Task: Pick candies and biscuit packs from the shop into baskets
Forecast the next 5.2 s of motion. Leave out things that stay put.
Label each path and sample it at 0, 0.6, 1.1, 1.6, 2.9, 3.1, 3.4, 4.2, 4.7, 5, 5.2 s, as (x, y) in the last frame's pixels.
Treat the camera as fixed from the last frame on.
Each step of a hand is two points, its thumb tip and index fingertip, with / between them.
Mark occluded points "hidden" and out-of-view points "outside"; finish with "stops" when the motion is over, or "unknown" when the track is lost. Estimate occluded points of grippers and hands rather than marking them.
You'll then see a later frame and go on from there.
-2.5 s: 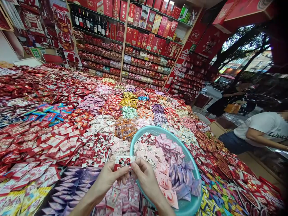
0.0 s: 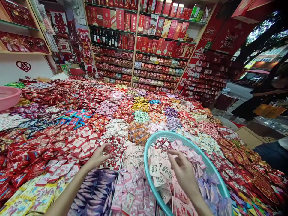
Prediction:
red and white candy packet: (108, 149) (132, 165) (135, 169) (141, 173) (143, 178) (145, 178) (156, 177) (177, 144) (162, 138) hidden hidden
left hand: (111, 153)/(112, 146) (132, 168)/(132, 156) (136, 172)/(134, 177) (144, 177)/(143, 181) (141, 175)/(137, 191) (144, 175)/(142, 190) (156, 172)/(152, 188) (140, 158)/(143, 157) (101, 156)/(103, 156) (108, 154)/(108, 155) (117, 153)/(117, 151)
right hand: (169, 156)/(168, 153) (138, 170)/(139, 174) (142, 171)/(144, 177) (146, 164)/(146, 168) (146, 172)/(144, 176) (149, 171)/(147, 175) (161, 169)/(158, 172) (177, 147)/(174, 151) (161, 132)/(164, 139) (162, 135)/(162, 139) (164, 135)/(164, 138)

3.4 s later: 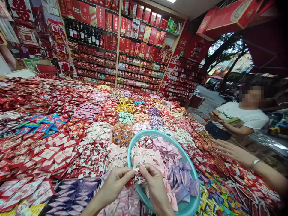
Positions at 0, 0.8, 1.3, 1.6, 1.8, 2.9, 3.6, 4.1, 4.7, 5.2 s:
red and white candy packet: (137, 175) (157, 141) (145, 137) hidden hidden hidden hidden hidden hidden hidden
red and white candy packet: hidden hidden hidden hidden hidden (121, 160) (118, 166) (120, 166) (126, 175) (127, 174)
left hand: (136, 170)/(134, 186) (122, 159)/(126, 158) (79, 164)/(82, 165) (89, 162)/(88, 163) (100, 159)/(99, 157) (112, 171)/(117, 164) (112, 162)/(111, 164) (114, 168)/(114, 180) (119, 180)/(119, 191) (120, 180)/(121, 191)
right hand: (141, 166)/(139, 170) (156, 143)/(155, 147) (144, 132)/(147, 138) (145, 135)/(145, 138) (146, 134)/(147, 137) (129, 155)/(123, 162) (123, 168)/(121, 172) (126, 170)/(123, 179) (124, 175)/(123, 172) (125, 173)/(125, 170)

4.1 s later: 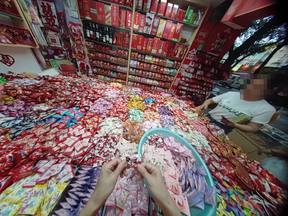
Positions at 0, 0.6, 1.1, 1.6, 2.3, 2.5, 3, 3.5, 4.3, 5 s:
red and white candy packet: (131, 160) (137, 169) (138, 168) (138, 169) (163, 136) (158, 135) hidden hidden hidden hidden
red and white candy packet: hidden hidden hidden hidden hidden hidden hidden (109, 148) (126, 159) (130, 165)
left hand: (126, 161)/(126, 172) (131, 173)/(130, 184) (131, 173)/(132, 183) (133, 174)/(133, 186) (100, 163)/(101, 162) (98, 164)/(98, 164) (113, 157)/(112, 150) (112, 145)/(112, 146) (119, 159)/(120, 168) (132, 167)/(132, 163)
right hand: (138, 165)/(134, 172) (136, 169)/(135, 166) (137, 167)/(137, 165) (138, 167)/(136, 167) (161, 133)/(164, 135) (159, 130)/(158, 133) (156, 133)/(161, 132) (140, 143)/(140, 140) (132, 161)/(134, 171) (134, 163)/(133, 165)

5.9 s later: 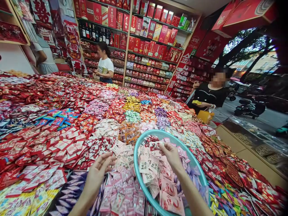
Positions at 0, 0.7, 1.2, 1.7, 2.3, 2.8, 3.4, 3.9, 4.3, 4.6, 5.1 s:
red and white candy packet: hidden hidden hidden hidden (121, 166) (126, 167) (131, 166) (132, 173) (128, 175) (130, 172) (131, 173)
left hand: (112, 157)/(112, 154) (86, 158)/(86, 157) (99, 159)/(107, 151) (102, 157)/(108, 149) (121, 171)/(120, 153) (121, 163)/(121, 165) (124, 164)/(128, 157) (130, 166)/(133, 161) (127, 164)/(130, 157) (126, 162)/(128, 152) (131, 166)/(136, 164)
right hand: (159, 144)/(160, 148) (156, 144)/(158, 144) (160, 145)/(162, 142) (162, 151)/(163, 147) (127, 161)/(126, 166) (133, 160)/(130, 167) (131, 176)/(129, 164) (141, 163)/(137, 164) (133, 189)/(129, 179) (136, 175)/(134, 170) (135, 175)/(134, 175)

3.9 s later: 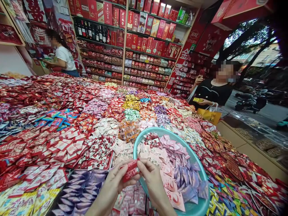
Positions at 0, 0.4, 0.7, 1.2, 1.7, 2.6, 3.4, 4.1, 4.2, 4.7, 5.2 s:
red and white candy packet: (131, 170) (127, 173) (128, 170) (130, 170) (139, 171) (165, 132) (159, 136) hidden hidden hidden hidden
red and white candy packet: hidden hidden hidden hidden hidden hidden hidden hidden hidden (114, 152) (128, 160)
left hand: (128, 164)/(132, 159) (125, 162)/(129, 156) (124, 160)/(126, 150) (130, 164)/(135, 161) (144, 171)/(143, 167) unknown
right hand: (140, 161)/(136, 162) (132, 187)/(127, 176) (134, 173)/(133, 168) (134, 173)/(133, 173) (143, 165)/(142, 165) (168, 128)/(167, 129) (159, 131)/(160, 132) (167, 134)/(165, 136) (169, 135)/(167, 137) (142, 155)/(140, 154) (134, 163)/(133, 168)

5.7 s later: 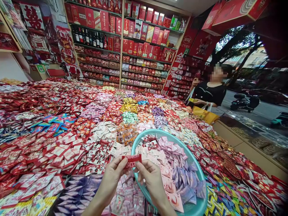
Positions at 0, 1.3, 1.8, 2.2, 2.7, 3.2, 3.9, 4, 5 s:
red and white candy packet: (131, 160) (133, 166) (132, 168) (134, 178) (138, 176) (160, 139) hidden hidden hidden
left hand: (128, 159)/(131, 158) (128, 162)/(128, 152) (126, 164)/(129, 164) (132, 170)/(133, 178) (135, 168)/(136, 174) (109, 155)/(111, 153) (93, 156)/(91, 156) (95, 154)/(93, 154) (116, 169)/(123, 165)
right hand: (138, 163)/(136, 167) (142, 165)/(138, 156) (139, 165)/(136, 166) (135, 177)/(135, 176) (137, 174)/(137, 175) (160, 134)/(163, 135) (155, 132)/(157, 135) (155, 132)/(157, 135) (131, 148)/(128, 158)

